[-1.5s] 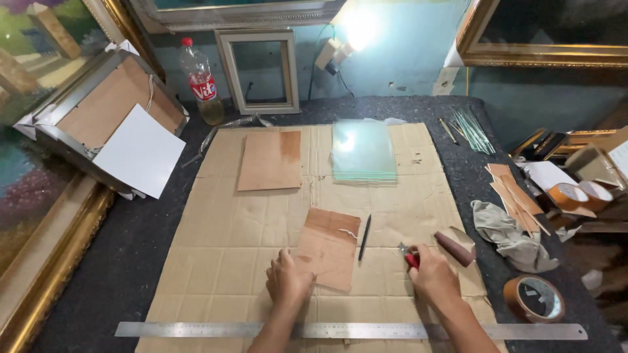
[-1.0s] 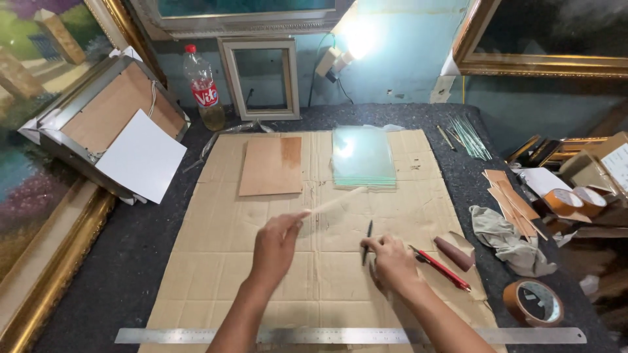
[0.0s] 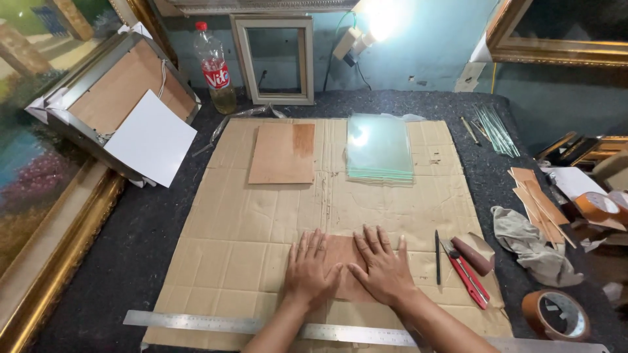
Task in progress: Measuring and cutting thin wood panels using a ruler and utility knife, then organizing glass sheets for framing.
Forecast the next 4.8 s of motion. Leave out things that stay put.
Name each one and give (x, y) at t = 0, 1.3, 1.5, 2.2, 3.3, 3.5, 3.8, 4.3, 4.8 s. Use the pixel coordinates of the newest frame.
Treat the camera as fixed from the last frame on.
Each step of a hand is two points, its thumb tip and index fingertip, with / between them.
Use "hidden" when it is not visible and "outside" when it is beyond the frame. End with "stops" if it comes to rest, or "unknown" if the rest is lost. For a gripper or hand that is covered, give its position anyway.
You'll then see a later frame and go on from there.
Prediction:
clear glass sheet: (380, 144) (380, 144) (380, 144) (380, 144) (382, 141) (385, 142) (401, 146) (354, 245) (331, 228)
left hand: (340, 265)/(326, 234) (328, 262)/(321, 237) (328, 261)/(321, 238) (338, 245)/(325, 222) (339, 244)/(328, 218) (339, 243)/(327, 218) (338, 245)/(325, 219) (314, 217)/(331, 210) (303, 193)/(313, 183)
right hand: (347, 265)/(354, 232) (373, 248)/(374, 229) (372, 248)/(373, 230) (388, 236)/(384, 226) (404, 158)/(419, 165) (419, 158)/(427, 159) (435, 162)/(440, 157) (380, 254)/(383, 237) (413, 242)/(414, 239)

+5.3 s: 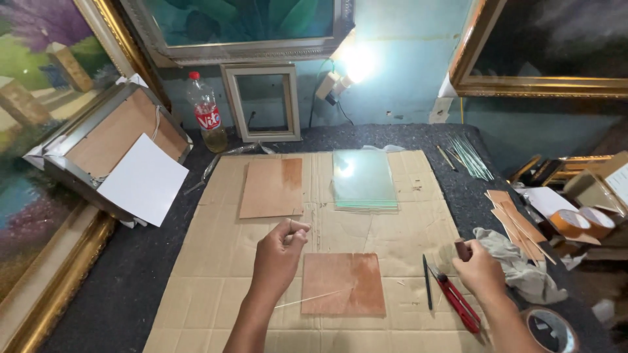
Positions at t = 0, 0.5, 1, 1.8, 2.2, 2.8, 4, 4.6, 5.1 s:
clear glass sheet: (329, 255) (333, 252) (331, 247) (326, 251) (290, 251) (325, 246) (337, 243) stops
dark brown sandpaper: (463, 250) (370, 218) (334, 212) (378, 221) (407, 245) (405, 237) (343, 207) (325, 212) (347, 209)
left hand: (300, 233)/(310, 236) (295, 225)/(307, 222) (302, 235)/(314, 230) (283, 231)/(297, 230) (250, 239)/(268, 232) (281, 222)/(297, 215) (323, 229)/(327, 216) (324, 235)/(324, 226) (327, 230)/(334, 216)
right hand: (458, 262)/(460, 257) (373, 227)/(364, 204) (346, 234)/(327, 204) (385, 229)/(375, 208) (412, 251)/(405, 241) (409, 243)/(401, 241) (355, 225)/(336, 196) (341, 226)/(321, 201) (363, 229)/(343, 197)

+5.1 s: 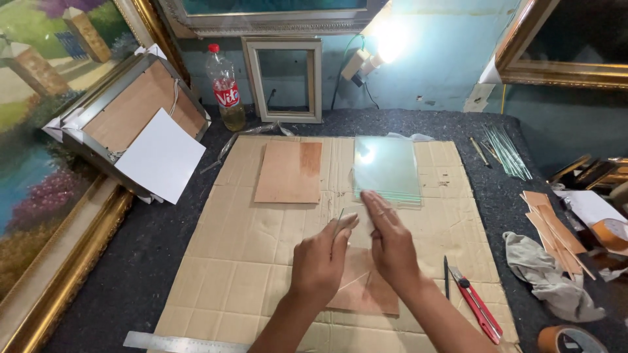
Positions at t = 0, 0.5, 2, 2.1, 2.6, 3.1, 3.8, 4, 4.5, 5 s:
clear glass sheet: (359, 249) (359, 247) (367, 251) (367, 252) (395, 257) (389, 252) (366, 247) (368, 245) (359, 240) (363, 240)
dark brown sandpaper: (368, 207) (394, 207) (370, 205) (389, 208) (411, 213) (412, 212) (376, 207) (381, 206) (364, 200) (364, 197)
left hand: (345, 230)/(354, 214) (338, 230)/(351, 217) (351, 232)/(362, 217) (351, 232)/(362, 218) (377, 243)/(385, 232) (366, 237)/(376, 224) (354, 227)/(363, 218) (353, 223)/(364, 215) (349, 222)/(361, 216) (353, 221)/(358, 219)
right hand: (383, 229)/(365, 193) (399, 219)/(392, 192) (385, 231)/(369, 201) (403, 231)/(387, 197) (425, 234)/(408, 203) (421, 235)/(409, 203) (384, 234)/(372, 204) (391, 232)/(379, 196) (373, 228)/(360, 196) (373, 226)/(360, 197)

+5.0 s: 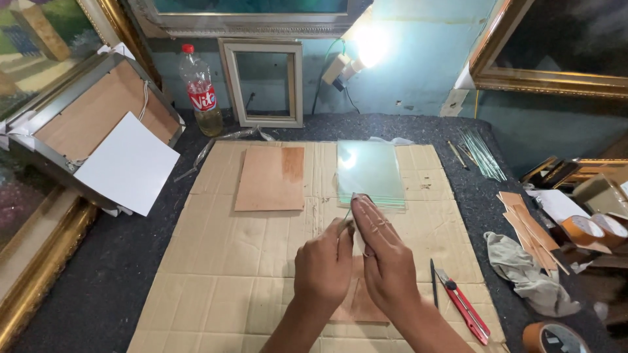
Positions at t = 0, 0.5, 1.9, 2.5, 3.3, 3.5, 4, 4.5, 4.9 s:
dark brown sandpaper: (358, 205) (358, 200) (371, 210) (389, 209) (383, 208) (362, 204) (364, 206) (373, 208) (378, 209)
left hand: (346, 230)/(350, 228) (346, 223)/(346, 216) (350, 224)/(358, 217) (353, 223)/(361, 216) (352, 222)/(358, 216) (350, 227)/(349, 219) (348, 221)/(354, 214) (343, 216)/(347, 212) (345, 219)/(348, 216)
right hand: (369, 235)/(355, 205) (373, 234)/(352, 201) (376, 233)/(369, 198) (386, 228)/(393, 195) (381, 229)/(383, 196) (363, 234)/(358, 200) (375, 231)/(362, 197) (381, 223)/(366, 192) (383, 225)/(372, 194)

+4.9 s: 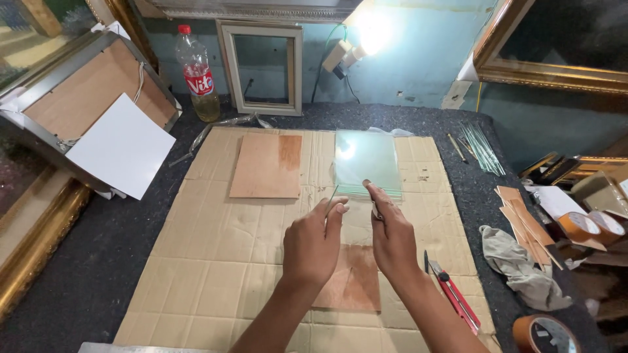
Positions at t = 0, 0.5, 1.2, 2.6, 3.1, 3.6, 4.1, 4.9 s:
clear glass sheet: (354, 232) (357, 238) (356, 238) (364, 238) (364, 236) (361, 241) (378, 241) (381, 236)
dark brown sandpaper: (372, 198) (373, 202) (364, 199) (389, 201) (393, 203) (397, 206) (399, 210) (388, 198)
left hand: (338, 206)/(342, 204) (343, 214)/(350, 207) (348, 213)/(353, 208) (349, 214)/(355, 208) (349, 212)/(354, 209) (342, 216)/(342, 228) (365, 220)/(355, 232) (375, 220)/(372, 209)
right hand: (377, 214)/(366, 183) (378, 215)/(370, 191) (369, 218)/(361, 190) (389, 216)/(387, 187) (396, 224)/(392, 191) (397, 225)/(396, 196) (406, 225)/(387, 198) (390, 226)/(386, 189)

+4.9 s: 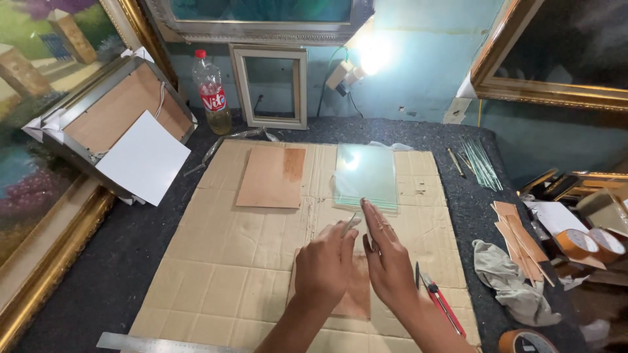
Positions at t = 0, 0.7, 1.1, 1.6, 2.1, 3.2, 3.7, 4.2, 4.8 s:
clear glass sheet: (359, 246) (369, 251) (371, 254) (370, 254) (356, 255) (347, 253) (345, 254) (339, 255) (344, 253)
dark brown sandpaper: (366, 213) (372, 219) (375, 212) (385, 218) (376, 218) (361, 217) (360, 217) (340, 216) (353, 215)
left hand: (353, 232)/(353, 222) (363, 236)/(362, 230) (359, 239)/(358, 251) (358, 235)/(361, 226) (342, 236)/(350, 226) (338, 231)/(346, 223) (335, 235)/(340, 230) (329, 236)/(331, 234) (336, 232)/(337, 232)
right hand: (367, 237)/(363, 205) (385, 243)/(365, 208) (389, 251)/(366, 213) (385, 237)/(384, 209) (378, 235)/(374, 207) (360, 243)/(358, 208) (357, 244)/(357, 209) (343, 248)/(335, 213) (354, 241)/(350, 209)

